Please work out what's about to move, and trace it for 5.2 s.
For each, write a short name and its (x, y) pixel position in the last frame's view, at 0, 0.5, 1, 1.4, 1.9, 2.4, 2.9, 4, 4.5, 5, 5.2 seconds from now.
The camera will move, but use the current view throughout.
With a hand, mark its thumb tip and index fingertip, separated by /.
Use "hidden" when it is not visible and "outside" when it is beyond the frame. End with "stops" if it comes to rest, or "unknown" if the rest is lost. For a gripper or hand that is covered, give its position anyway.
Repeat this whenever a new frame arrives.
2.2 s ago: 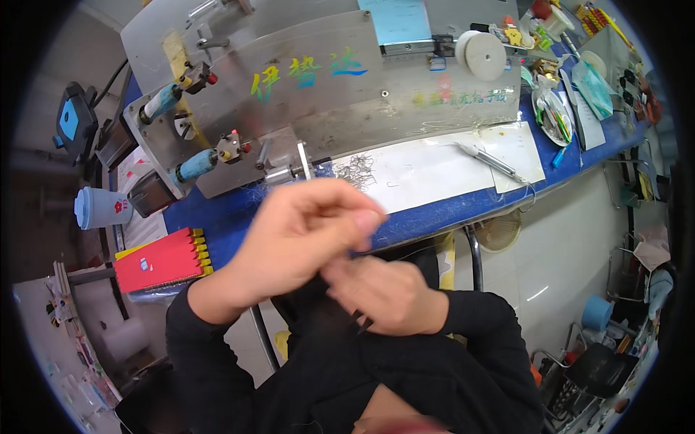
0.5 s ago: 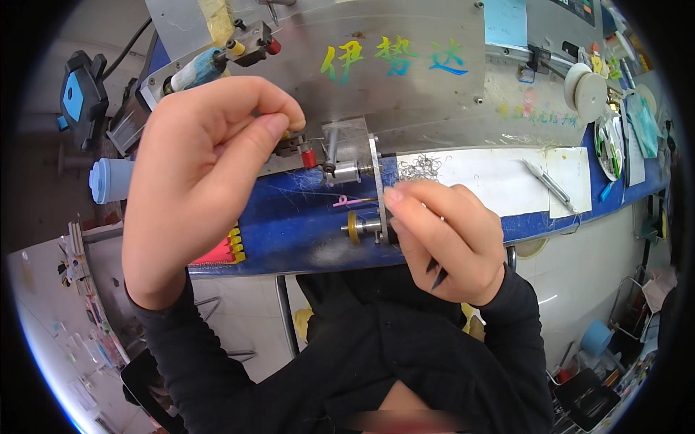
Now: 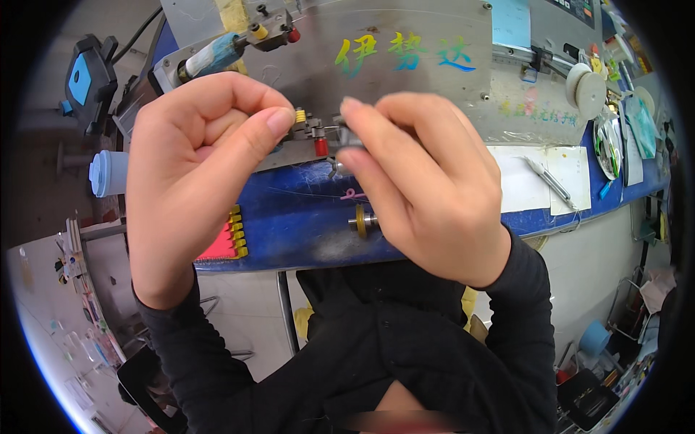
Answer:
black thread snips: (433, 249) (415, 234) (539, 281) (431, 285) (482, 234) (404, 161) (416, 151) hidden (427, 284) (456, 270) (459, 291)
blue-wrapped spindle with red-lever clamp: (299, 130) (299, 130) (299, 130) (299, 130) (283, 134) stops
thin fishing line with hooks: (298, 116) (374, 212) (407, 256) (407, 252) (416, 191) (347, 109) (344, 113) (339, 277) (381, 272) (399, 267) (398, 277)
left hand: (278, 120)/(279, 120) (211, 134)/(250, 108) (401, 258)/(397, 265) (405, 256)/(403, 257) (262, 146)/(253, 117) (268, 147)/(264, 111) (275, 142)/(272, 117) (343, 260)/(360, 261) (372, 283)/(375, 277) (403, 280)/(403, 301) (400, 290)/(400, 303)
right hand: (361, 157)/(355, 111) (367, 274)/(364, 176) (520, 257)/(524, 244) (430, 273)/(415, 257) (439, 209)/(433, 194) (374, 122)/(352, 104) (365, 117)/(349, 101) (353, 309)/(342, 306) (387, 275)/(381, 255) (412, 261)/(403, 255) (420, 268)/(402, 273)

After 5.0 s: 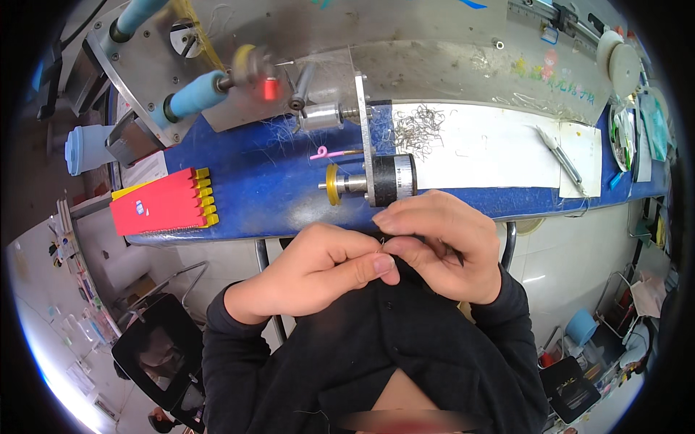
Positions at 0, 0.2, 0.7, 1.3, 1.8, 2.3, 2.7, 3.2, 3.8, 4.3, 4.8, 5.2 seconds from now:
black thread snips: (451, 253) (452, 279) (373, 319) (237, 237) (242, 232) (290, 185) outside outside (362, 49) (379, 109) (399, 125) (390, 136)
thin fishing line with hooks: (382, 243) (381, 256) (312, 274) (174, 229) (182, 223) hidden hidden hidden hidden hidden hidden hidden
left hand: (386, 260)/(386, 282) (382, 271)/(382, 285) (303, 277)/(312, 270) (140, 236)/(148, 232) (148, 227)/(154, 227) (129, 201)/(116, 190) (188, 27)/outside (171, 25)/(145, 0) outside outside outside unknown
right hand: (398, 236)/(387, 231) (407, 246)/(384, 252) (338, 276)/(303, 286) (232, 230)/(203, 212) (234, 227)/(207, 211) (290, 223)/(258, 154) outside outside (362, 16)/(331, 39) (398, 119)/(361, 100) (413, 136)/(383, 119) (403, 148)/(374, 125)

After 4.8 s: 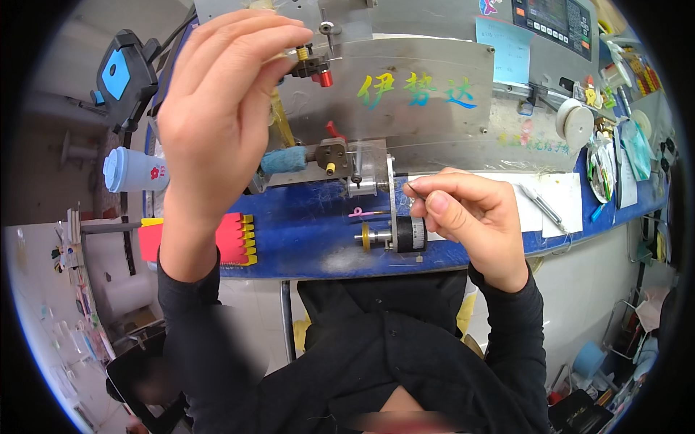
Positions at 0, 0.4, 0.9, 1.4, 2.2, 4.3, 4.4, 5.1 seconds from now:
black thread snips: (418, 194) (412, 201) (397, 205) (398, 209) (399, 197) (390, 150) (391, 151) (458, 93)
left hand: (278, 53)/(298, 35) (294, 39)/(311, 30) (300, 36)/(321, 30) (295, 49)/(312, 41) (300, 174)/(286, 146) (354, 157)/(338, 186) (356, 158)/(343, 185) (343, 100)/(339, 89)
right hand: (427, 201)/(407, 190) (421, 209)/(402, 194) (406, 215)/(388, 200) (404, 216)/(390, 203) (408, 200)/(389, 186) (361, 148)/(364, 149) (360, 150)/(364, 150) (374, 78)/(382, 83)

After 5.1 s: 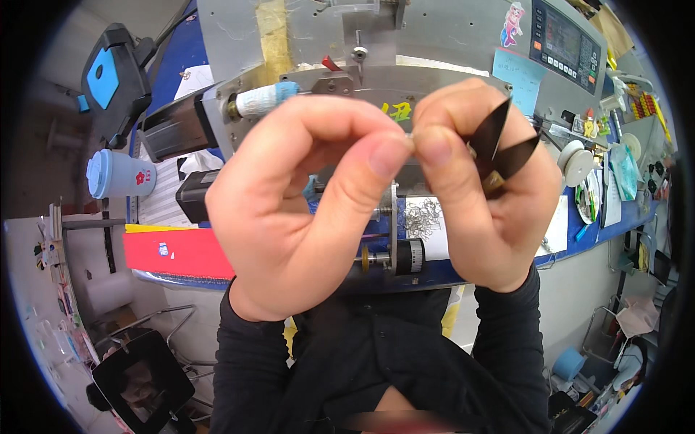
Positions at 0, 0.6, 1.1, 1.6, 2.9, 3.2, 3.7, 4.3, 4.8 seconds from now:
black thread snips: (495, 157) (516, 253) (518, 285) (472, 273) (519, 237) hidden hidden hidden (459, 289)
silver glue tube: (526, 227) (524, 224) (489, 254) (437, 240) (512, 216) (524, 222) stops
thin fishing line with hook: (410, 137) (386, 214) (373, 250) (379, 248) (395, 245) (391, 248) (386, 248) (385, 249) (407, 264)
left hand: (379, 148)/(371, 131) (362, 261)/(346, 250) (354, 245)/(356, 242) (367, 245)/(365, 243) (379, 242)/(375, 243) (374, 246)/(371, 249) (372, 246)/(368, 249) (369, 244)/(363, 251) (397, 263)/(395, 255)
right hand: (414, 128)/(418, 130) (519, 223)/(524, 208) (501, 259)/(514, 238) (453, 241)/(459, 213) (505, 235)/(512, 206) (435, 266)/(445, 242) (416, 257)/(403, 233) (403, 273)/(404, 249) (408, 270)/(411, 260)

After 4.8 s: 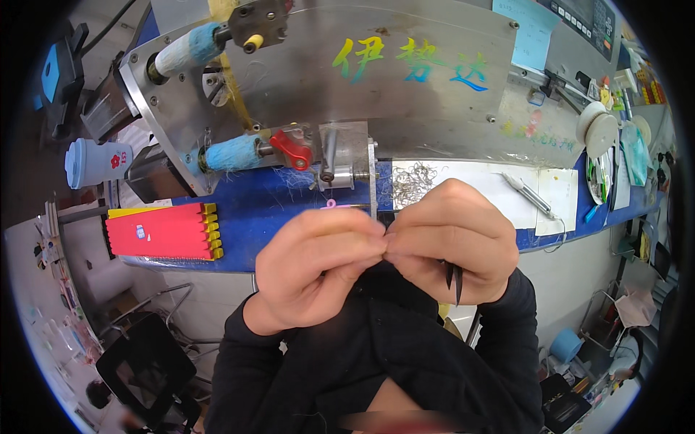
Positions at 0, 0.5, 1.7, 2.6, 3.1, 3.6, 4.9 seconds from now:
black thread snips: (453, 278) (500, 257) (464, 349) (372, 41) (327, 49) (347, 67) (536, 218)
blue-and-white wrapped spindle with red-lever clamp: (224, 34) (224, 34) (224, 34) (236, 46) (220, 31) stops
thin fishing line with hook: (387, 244) (412, 252) (361, 253) hidden hidden hidden hidden
left hand: (374, 243)/(370, 233) (376, 242)/(380, 236) (307, 216)/(303, 205) (301, 68)/(247, 106) (251, 27)/(227, 81) unknown
right hand: (390, 250)/(391, 240) (418, 267)/(441, 255) (445, 307)/(426, 296) (312, 27)/(322, 19) (314, 46)/(313, 26) (345, 61)/(340, 41) (524, 203)/(526, 184)

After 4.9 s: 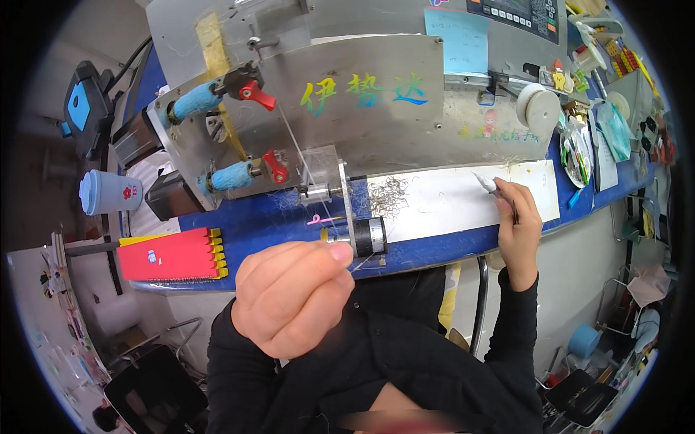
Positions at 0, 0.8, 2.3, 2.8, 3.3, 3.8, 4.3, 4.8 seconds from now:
black thread snips: (513, 210) (426, 255) (461, 279) (406, 219) (422, 227) (439, 236) (456, 244) (357, 375)
silver glue tube: (492, 188) (381, 207) (510, 197) stops
thin fishing line with hook: (363, 261) (325, 228) (353, 235) (327, 248) (321, 246) (327, 251) (368, 248) (229, 400)
left hand: (330, 260)/(339, 269) (319, 225)/(309, 217) (342, 233)/(333, 225) (316, 246)/(312, 242) (310, 247)/(307, 241) (321, 250)/(314, 243) (351, 246)/(332, 234) (123, 374)/(127, 376)
right hand: (499, 200)/(497, 181) (410, 216)/(387, 180) (417, 247)/(417, 213) (356, 251)/(347, 192) (342, 253)/(332, 236) (347, 254)/(340, 231) (405, 291)/(395, 256) (342, 380)/(323, 365)

